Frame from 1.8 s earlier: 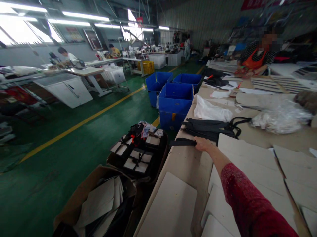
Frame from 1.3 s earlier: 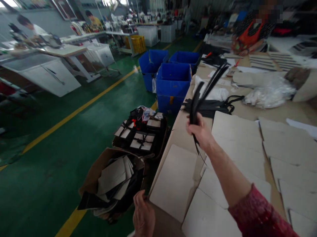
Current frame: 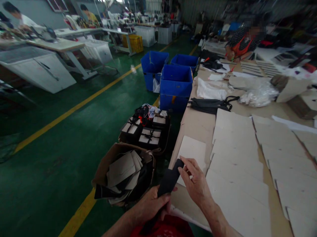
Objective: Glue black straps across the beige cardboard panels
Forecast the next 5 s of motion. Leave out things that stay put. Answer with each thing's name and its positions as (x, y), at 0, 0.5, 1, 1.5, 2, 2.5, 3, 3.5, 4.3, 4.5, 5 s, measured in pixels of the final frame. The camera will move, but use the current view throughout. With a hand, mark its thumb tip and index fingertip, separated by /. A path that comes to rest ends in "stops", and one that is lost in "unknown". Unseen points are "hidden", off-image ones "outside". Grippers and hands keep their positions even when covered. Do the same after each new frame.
bunch of black straps: (166, 186) (184, 182) (187, 183) (182, 185) (177, 181) (174, 175) (174, 174) (184, 172) (183, 172) (178, 172) (175, 172)
black strap: hidden hidden (195, 172) (195, 171) (196, 172) (189, 163) (189, 163) (193, 160) (192, 160) (190, 160) (189, 161)
left hand: (173, 195)/(175, 194) (190, 190)/(190, 203) (193, 184)/(196, 202) (196, 192)/(190, 186) (190, 184)/(185, 185) (185, 176)/(180, 179) (185, 178)/(180, 180) (189, 180)/(190, 178) (186, 180)/(187, 178) (183, 179)/(182, 176) (181, 180)/(180, 179)
right hand: (181, 169)/(178, 158) (193, 166)/(190, 158) (202, 168)/(201, 169) (201, 160)/(201, 163) (206, 153)/(205, 154) (196, 144)/(196, 145) (195, 144)/(195, 144) stops

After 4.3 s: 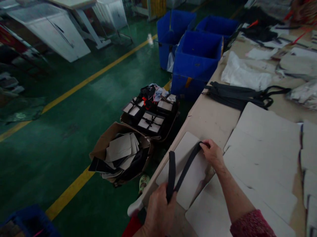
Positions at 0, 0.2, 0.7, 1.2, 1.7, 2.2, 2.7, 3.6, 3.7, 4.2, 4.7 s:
bunch of black straps: (171, 179) (166, 176) (163, 174) (162, 174) (162, 171) (166, 173) (168, 173) (184, 187) (185, 188) stops
left hand: (172, 191)/(174, 187) (168, 187)/(169, 182) (167, 186)/(166, 183) (166, 185)/(165, 182) (169, 185)/(167, 183) (173, 187)/(171, 187) (172, 188)/(170, 187) (170, 194)/(177, 183) stops
right hand: (201, 143)/(201, 144) (201, 143)/(201, 143) (199, 143)/(199, 143) (199, 142)/(199, 142) (200, 142)/(199, 142) (200, 142)/(200, 142) (200, 142)/(200, 142) (199, 143)/(197, 143) (199, 144)/(196, 143) (195, 149)/(196, 144) (196, 148)/(197, 146)

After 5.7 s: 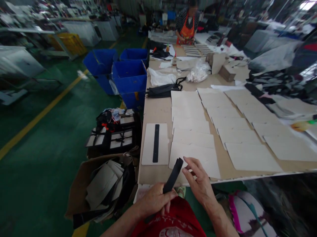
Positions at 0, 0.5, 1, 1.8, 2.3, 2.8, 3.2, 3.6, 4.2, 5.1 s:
bunch of black straps: (171, 180) (191, 172) (169, 156) (168, 146) (169, 146) (169, 145) (169, 145) (173, 143) (171, 147) (171, 147)
black strap: hidden (204, 178) (197, 162) (192, 157) (193, 156) (193, 155) (193, 155) (194, 155) (194, 159) (195, 159)
left hand: (178, 191)/(176, 199) (202, 185)/(197, 190) (179, 161)/(175, 166) (173, 154)/(172, 153) (174, 153)/(172, 152) (174, 152)/(172, 151) (174, 151)/(172, 150) (174, 150)/(173, 148) (173, 155)/(170, 155) (174, 155)/(170, 156)
right hand: (184, 170)/(182, 158) (215, 173)/(215, 179) (218, 164)/(218, 163) (212, 160)/(212, 160) (212, 159)/(212, 159) (213, 159)/(212, 158) (213, 158)/(212, 158) (212, 159)/(212, 158) (213, 161)/(213, 160) (213, 161)/(214, 160)

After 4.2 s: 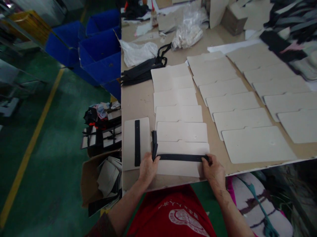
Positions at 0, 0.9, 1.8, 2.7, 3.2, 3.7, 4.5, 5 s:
bunch of black straps: (155, 147) (155, 147) (164, 153) (166, 148) (156, 150) (151, 154) (133, 113) (136, 119)
black strap: (182, 157) (183, 158) (182, 157) (185, 155) (183, 160) (186, 169) (129, 144) (123, 147)
beige cardboard panel: (182, 163) (182, 163) (182, 163) (186, 159) (184, 162) (188, 172) (132, 144) (127, 146)
left hand: (157, 157)/(155, 157) (158, 156)/(155, 157) (160, 157)/(163, 156) (165, 158)/(163, 156) (158, 160)/(158, 157) (161, 163)/(160, 163) (132, 121)/(133, 118) (139, 125)/(141, 129)
right hand: (204, 158)/(206, 155) (204, 159)/(206, 155) (204, 159)/(203, 159) (199, 158)/(203, 158) (202, 160)/(209, 155) (210, 171)/(206, 162) (135, 160)/(138, 162) (141, 163)/(144, 174)

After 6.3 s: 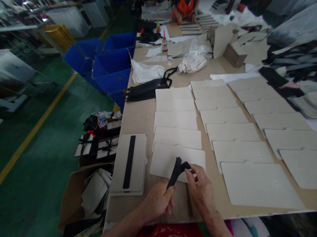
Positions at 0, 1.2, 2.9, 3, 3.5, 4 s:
bunch of black straps: (174, 176) (154, 157) hidden (91, 180) (131, 170) (150, 148)
black strap: (184, 167) (174, 165) (173, 166) (163, 174) (170, 179) (176, 163)
left hand: (176, 186)/(176, 197) (153, 170)/(154, 168) unknown
right hand: (188, 170)/(188, 167) (200, 163)/(199, 164) (193, 165)/(200, 164) (186, 168)/(191, 166) (193, 177)/(197, 177) (199, 164)/(200, 166)

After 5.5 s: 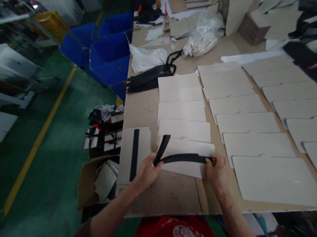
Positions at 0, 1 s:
bunch of black straps: (161, 151) (158, 145)
left hand: (161, 161)/(163, 158) (162, 152)/(160, 149)

